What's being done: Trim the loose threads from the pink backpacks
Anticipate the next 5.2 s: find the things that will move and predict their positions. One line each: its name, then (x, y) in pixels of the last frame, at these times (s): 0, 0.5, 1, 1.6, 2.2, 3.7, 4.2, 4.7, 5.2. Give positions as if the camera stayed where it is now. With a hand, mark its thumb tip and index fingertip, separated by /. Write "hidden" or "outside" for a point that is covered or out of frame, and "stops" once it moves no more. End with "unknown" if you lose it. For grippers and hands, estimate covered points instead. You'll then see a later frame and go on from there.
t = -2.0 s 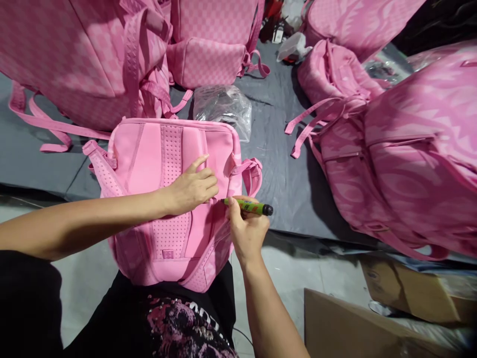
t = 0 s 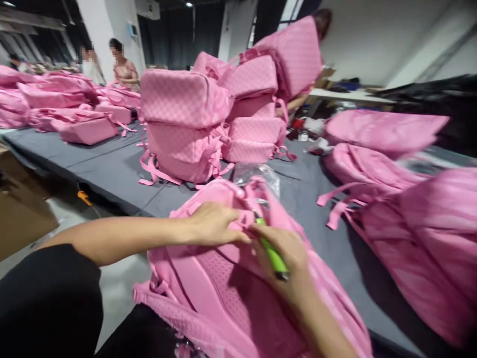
green thread trimming pen: (272, 254) (243, 253) (244, 256) (246, 236) (239, 232) (236, 233) (230, 236) (224, 239) (219, 225)
pink patterned backpack: (242, 283) (241, 276) (238, 270) (231, 258) (227, 250) (230, 250) (243, 263) (241, 256) (237, 249)
left hand: (249, 236)/(233, 225) (231, 216)/(245, 192) (220, 232)/(248, 198) (226, 218)/(240, 198) (223, 213)/(237, 197) (213, 219)/(234, 196) (204, 212)/(230, 195) (197, 210)/(222, 191) (196, 212)/(221, 192)
right hand: (257, 244)/(253, 230) (236, 238)/(233, 231) (236, 250)/(234, 237) (232, 232)/(229, 225) (229, 228)/(225, 224) (228, 226)/(225, 226) (225, 229)/(221, 225) (217, 230)/(212, 228) (212, 221)/(208, 215)

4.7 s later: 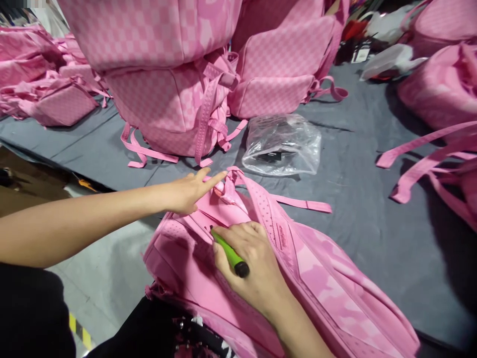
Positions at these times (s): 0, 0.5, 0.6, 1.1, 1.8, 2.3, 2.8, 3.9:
green thread trimming pen: (230, 254) (221, 233) (218, 228) (213, 226) (212, 222) (211, 223) (219, 221) hidden
pink patterned backpack: (257, 278) (251, 262) (250, 259) (247, 253) (243, 253) (242, 254) (236, 261) (249, 228)
right hand: (217, 242)/(211, 235) (209, 229)/(204, 217) (209, 225)/(206, 217) (204, 223)/(201, 218) (202, 222)/(200, 214) (204, 220)/(201, 214) (215, 213)/(209, 217) unknown

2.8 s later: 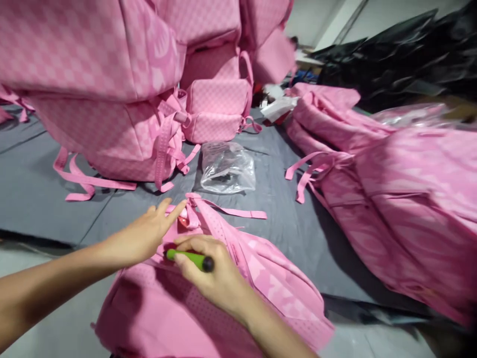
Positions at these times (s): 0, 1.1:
pink patterned backpack: (209, 293) (215, 249)

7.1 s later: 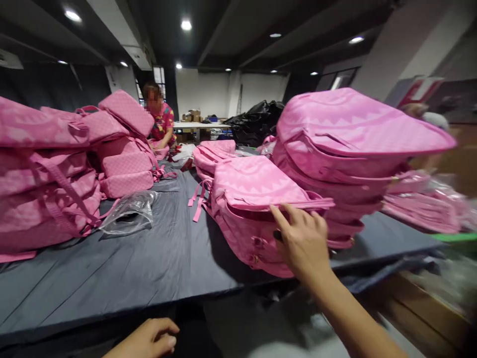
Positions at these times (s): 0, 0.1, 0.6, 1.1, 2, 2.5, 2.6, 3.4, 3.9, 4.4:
green thread trimming pen: (278, 236) (265, 237) (255, 276) (242, 321) (212, 303) (213, 305) (214, 303) (199, 255) (199, 252) (195, 247)
pink patterned backpack: (265, 194) (270, 197) (223, 233) (170, 273) (153, 302) (152, 302) (152, 302) (150, 296) (146, 296) (147, 290)
left hand: (177, 338)/(180, 333) (182, 327)/(185, 323) (177, 284)/(186, 286) (106, 254)/(108, 246) (182, 259)/(179, 251) (178, 238)/(169, 233) (173, 229)/(165, 224) (178, 264)/(174, 255) (180, 264)/(174, 257) (182, 261)/(173, 258)
right hand: (278, 227)/(272, 208) (267, 223)/(256, 206) unknown

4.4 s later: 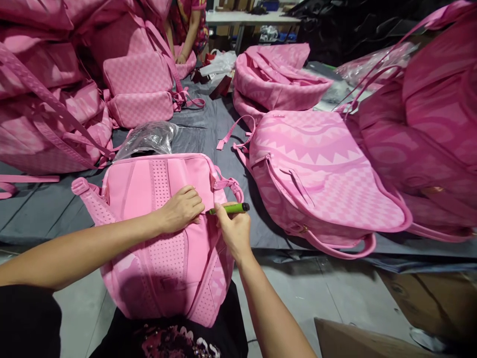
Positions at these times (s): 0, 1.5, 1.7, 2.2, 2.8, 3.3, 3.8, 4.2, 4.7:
green thread trimming pen: (229, 209) (229, 210) (230, 209) (231, 209) (230, 215) (225, 305) (237, 300) (156, 315) (153, 297)
pink patterned backpack: (168, 237) (168, 229) (168, 230) (168, 231) (167, 234) (149, 287) (184, 329) (167, 350) (164, 337)
left hand: (208, 220)/(197, 213) (205, 221)/(200, 212) (205, 220)/(199, 212) (205, 220)/(199, 212) (201, 220)/(197, 206) (181, 232)/(162, 218) (146, 254)/(140, 250) (130, 278)/(112, 282) (134, 278)/(143, 277)
right hand: (218, 204)/(218, 213) (217, 205)/(217, 215) (218, 204)/(218, 216) (217, 205)/(216, 214) (215, 210)/(215, 216) (224, 292)/(212, 289) (244, 285)/(224, 268) (154, 298)/(125, 304) (153, 278)/(122, 278)

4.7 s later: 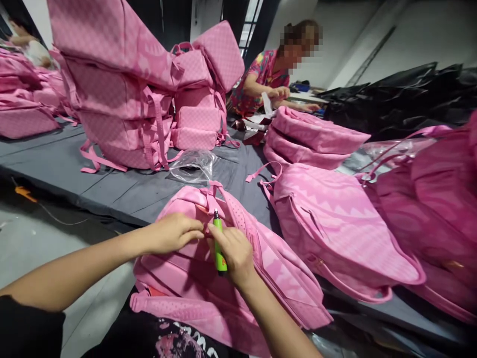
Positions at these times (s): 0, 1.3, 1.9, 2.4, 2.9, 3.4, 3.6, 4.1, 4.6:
green thread trimming pen: (219, 245) (237, 238) (229, 230) (229, 228) (224, 226) (223, 226) (222, 226) (223, 228) (211, 228)
pink patterned backpack: (220, 273) (223, 259) (222, 249) (221, 245) (222, 245) (221, 246) (221, 247) (225, 248) (232, 261)
left hand: (202, 234)/(202, 240) (209, 218)/(220, 191) (213, 216)/(228, 190) (213, 212)/(231, 189) (211, 211)/(229, 192) (211, 212)/(228, 193) (211, 212)/(228, 193) (207, 214)/(226, 193) (191, 219)/(216, 193)
right hand: (213, 239)/(209, 223) (224, 234)/(227, 220) (220, 228)/(218, 224) (224, 225)/(218, 222) (219, 224)/(214, 221) (217, 224)/(213, 221) (216, 224)/(212, 221) (218, 224)/(215, 221) (204, 225)/(200, 219)

